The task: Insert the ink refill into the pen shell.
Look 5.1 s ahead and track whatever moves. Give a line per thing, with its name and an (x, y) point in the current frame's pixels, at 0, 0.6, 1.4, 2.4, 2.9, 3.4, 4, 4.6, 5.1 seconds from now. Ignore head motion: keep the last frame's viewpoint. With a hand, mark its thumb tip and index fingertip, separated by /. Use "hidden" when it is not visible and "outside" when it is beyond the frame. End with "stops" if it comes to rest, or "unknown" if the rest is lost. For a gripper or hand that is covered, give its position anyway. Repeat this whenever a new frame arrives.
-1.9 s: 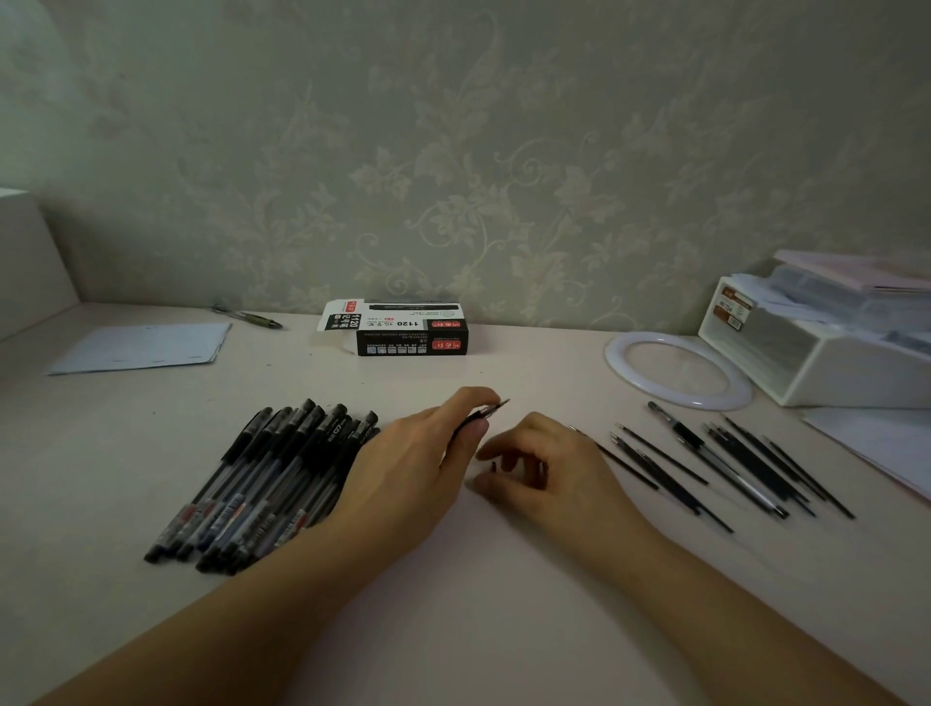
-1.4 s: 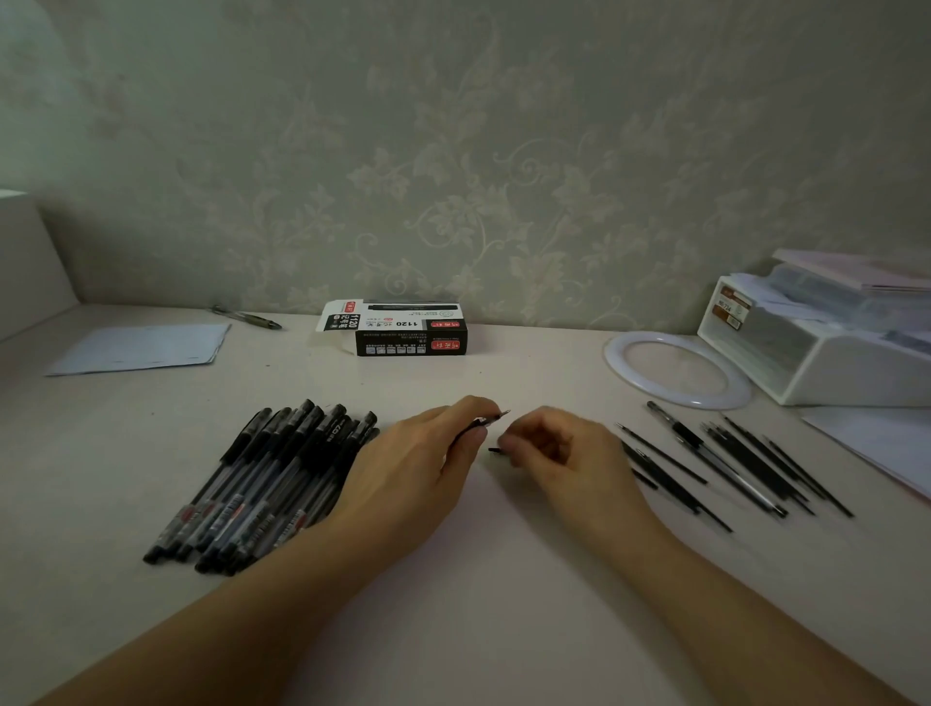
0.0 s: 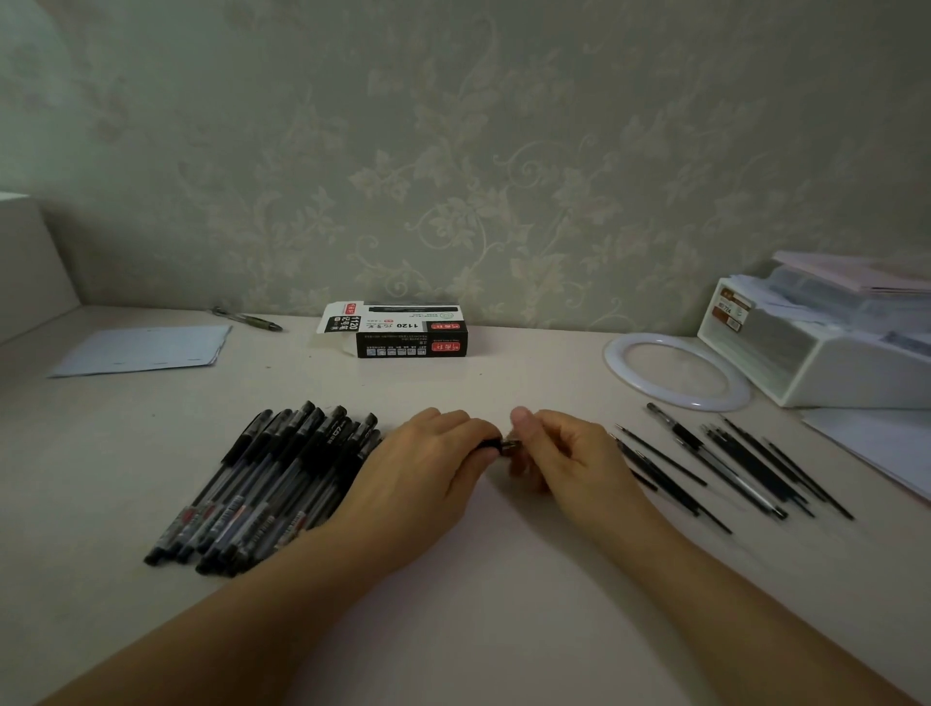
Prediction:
black gel pen with clear barrel: (477, 445) (471, 449) (461, 442) (458, 451) (461, 455) (473, 446) hidden hidden hidden
second black gel pen with clear barrel: (717, 463) (717, 463) (717, 463) (717, 463) (717, 463) (717, 463) (700, 426) (687, 396) (538, 447)
pen cap with black clip: (506, 453) (506, 453) (506, 453) (521, 443) (523, 450) (522, 437) hidden hidden hidden
second pen cap with black clip: (662, 416) (662, 416) (662, 416) (662, 416) (662, 416) (662, 416) (665, 396) (668, 380) (518, 368)
left hand: (493, 444)/(500, 441) (499, 449)/(507, 442) (488, 438)/(492, 434) (490, 448)/(492, 443) (492, 451)/(494, 451) (498, 443)/(497, 440) (416, 434)/(432, 411) (450, 436)/(459, 426) (527, 440)/(506, 405)
right hand: (510, 415)/(507, 457) (507, 425)/(513, 463) (533, 412)/(534, 405) (503, 451)/(502, 440) (501, 462)/(504, 449) (501, 444)/(494, 428) (636, 407)/(643, 392) (683, 396)/(679, 379) (526, 388)/(500, 367)

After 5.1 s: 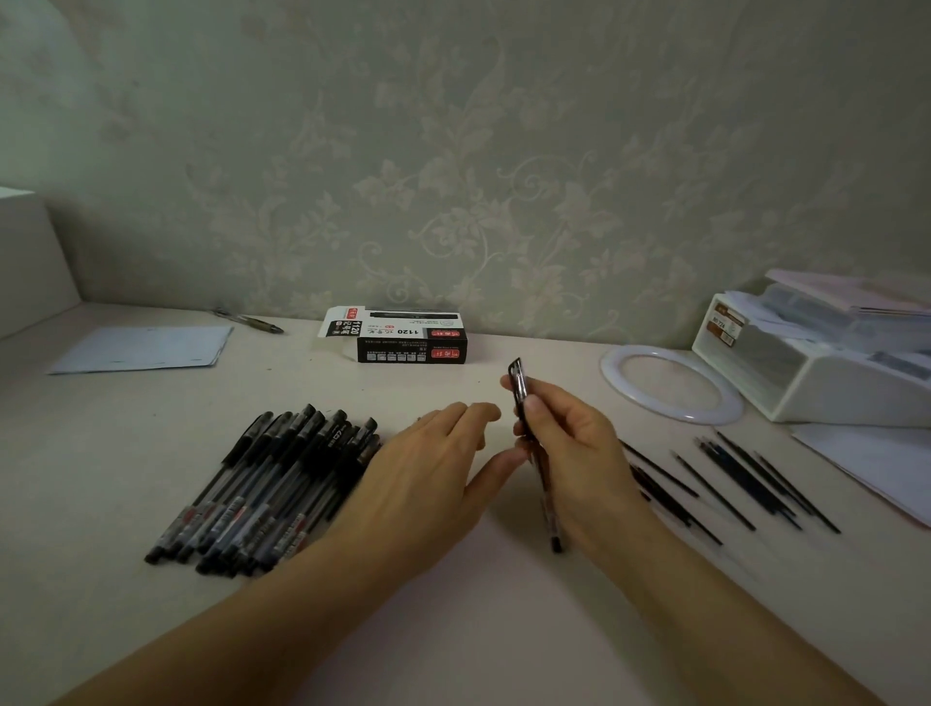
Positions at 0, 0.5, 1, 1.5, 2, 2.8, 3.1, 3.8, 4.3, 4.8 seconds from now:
second black gel pen with clear barrel: (537, 456) (491, 432) (478, 457) (463, 441) (467, 446) (482, 444) (483, 446) (483, 445) (483, 438) (480, 435)
second pen cap with black clip: (518, 378) (552, 412) (521, 439) (524, 429) (499, 464) (508, 477) stops
second small metal pen tip cone: hidden hidden hidden (490, 430) (496, 438) (496, 443) (501, 446) (501, 446) (508, 451) (516, 456)
left hand: (526, 449)/(505, 414) (478, 441)/(494, 421) (504, 450)/(470, 464) (508, 444)/(458, 446) (487, 445)/(473, 444) (488, 443)/(483, 448) (492, 446)/(487, 447) (492, 446)/(485, 448) (482, 436)/(495, 424) (475, 433)/(488, 422)
right hand: (524, 398)/(500, 377) (538, 411)/(532, 415) (499, 437)/(499, 449) (520, 427)/(528, 423) (506, 450)/(507, 454) (500, 444)/(496, 445) (503, 430)/(499, 450) (502, 431)/(495, 446) (519, 426)/(517, 423) (517, 456)/(511, 459)

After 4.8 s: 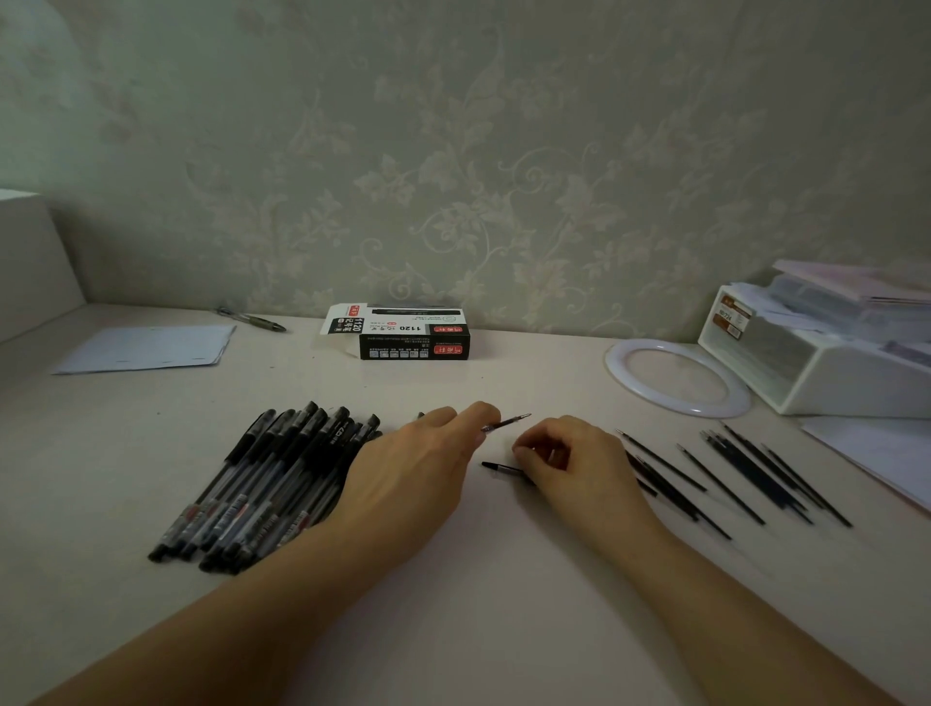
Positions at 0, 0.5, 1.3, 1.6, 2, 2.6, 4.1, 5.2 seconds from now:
second black gel pen with clear barrel: (482, 429) (487, 421) (432, 395) (375, 391) (362, 408) (396, 428) (477, 438) (443, 411)
thin black ink refill: (505, 422) (508, 414) (564, 413) (586, 449) stops
second thin black ink refill: hidden hidden hidden hidden hidden hidden (563, 401) (472, 381)
left hand: (478, 428)/(491, 417) (490, 423)/(505, 403) (452, 403)/(449, 381) (374, 387)/(372, 390) (381, 425)/(364, 424) (389, 433)/(370, 444) (505, 434)/(505, 440) (474, 393)/(481, 392)
right hand: (521, 451)/(515, 454) (514, 417)/(506, 422) (565, 412)/(563, 420) (559, 429)/(555, 420) (560, 422)/(552, 410) (559, 423)/(548, 410) (538, 396)/(522, 415) (517, 411)/(511, 416)

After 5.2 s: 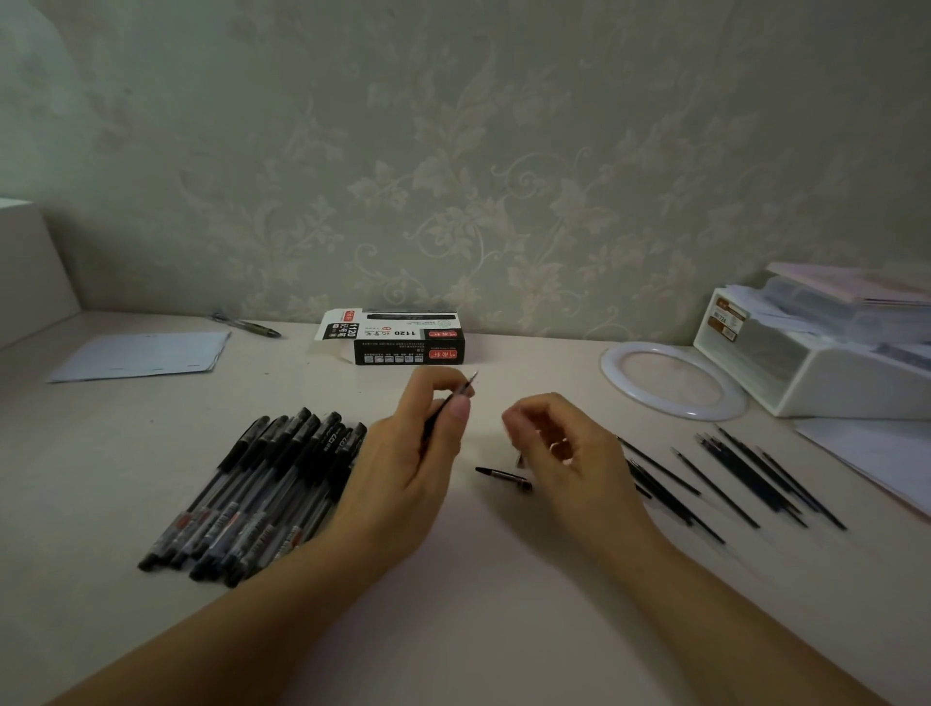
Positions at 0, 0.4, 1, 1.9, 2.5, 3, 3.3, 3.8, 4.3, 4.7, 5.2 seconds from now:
black gel pen with clear barrel: (397, 491) (397, 491) (397, 491) (397, 491) (398, 423) (379, 430) stops
second black gel pen with clear barrel: (433, 418) (459, 451) (443, 439) (443, 453) (446, 460) (470, 453) (476, 451) (470, 452) (468, 451) (476, 449) (459, 441)
pen cap with black clip: (411, 429) (411, 429) (411, 429) (411, 429) (399, 420) (382, 423) stops
second small metal pen tip cone: (521, 461) hidden hidden hidden (497, 438) (489, 450) (490, 449) (492, 447) (494, 446) (494, 438) (495, 429)
second thin black ink refill: (463, 387) (497, 431) (481, 413) (490, 424) hidden hidden hidden hidden hidden hidden hidden
left hand: (465, 399)/(472, 398) (491, 441)/(491, 441) (486, 439)/(477, 432) (479, 446)/(484, 477) (486, 445)/(500, 435) (483, 451)/(487, 453) (487, 452)/(492, 446) (487, 452)/(495, 448) (486, 448)/(494, 442) (492, 447)/(501, 445) (481, 435)/(484, 430)
right hand: (509, 416)/(503, 421) (480, 475)/(477, 459) (505, 412)/(484, 429) (494, 453)/(478, 439) (500, 446)/(492, 434) (497, 451)/(490, 452) (496, 432)/(500, 456) (493, 434)/(496, 453) (496, 434)/(501, 464) (499, 433)/(505, 466) (479, 464)/(488, 442)

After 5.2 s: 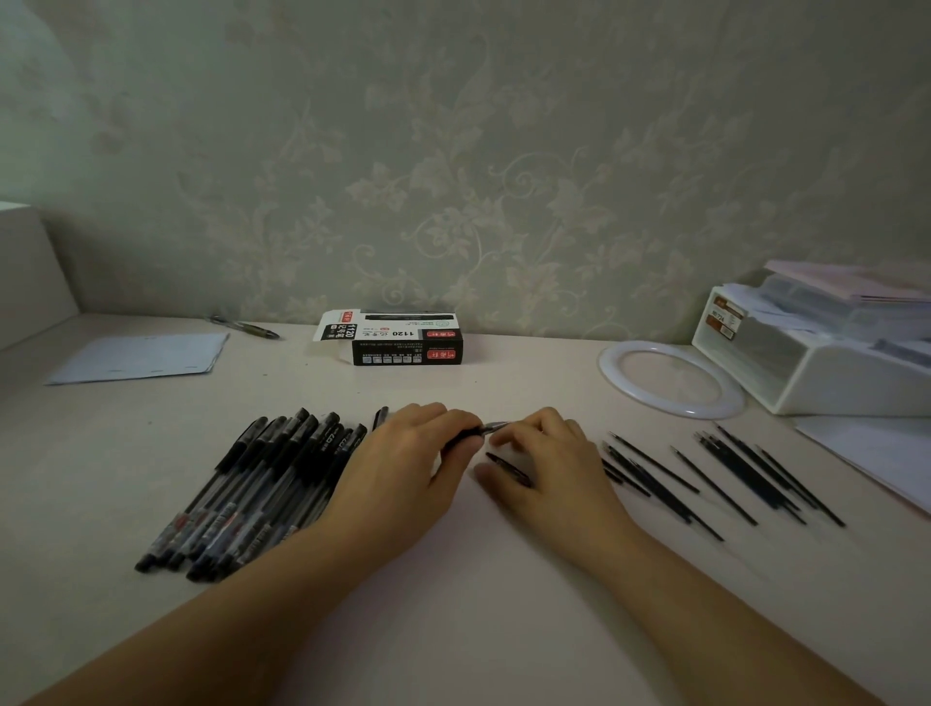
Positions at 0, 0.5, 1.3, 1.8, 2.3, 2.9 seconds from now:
second black gel pen with clear barrel: (457, 440) (449, 442) (457, 451) (461, 452) (485, 446) hidden
second pen cap with black clip: (509, 469) (514, 440) (511, 437) (511, 446) (520, 429) hidden
left hand: (478, 434)/(482, 429) (475, 434)/(479, 431) (489, 451)/(472, 450) (487, 457)/(469, 460) (494, 443)/(495, 438) (399, 444)/(408, 421)
right hand: (477, 463)/(486, 442) (503, 438)/(528, 452) (487, 440)/(480, 442) (483, 439)/(481, 460) (497, 416)/(486, 427) (513, 421)/(508, 425)

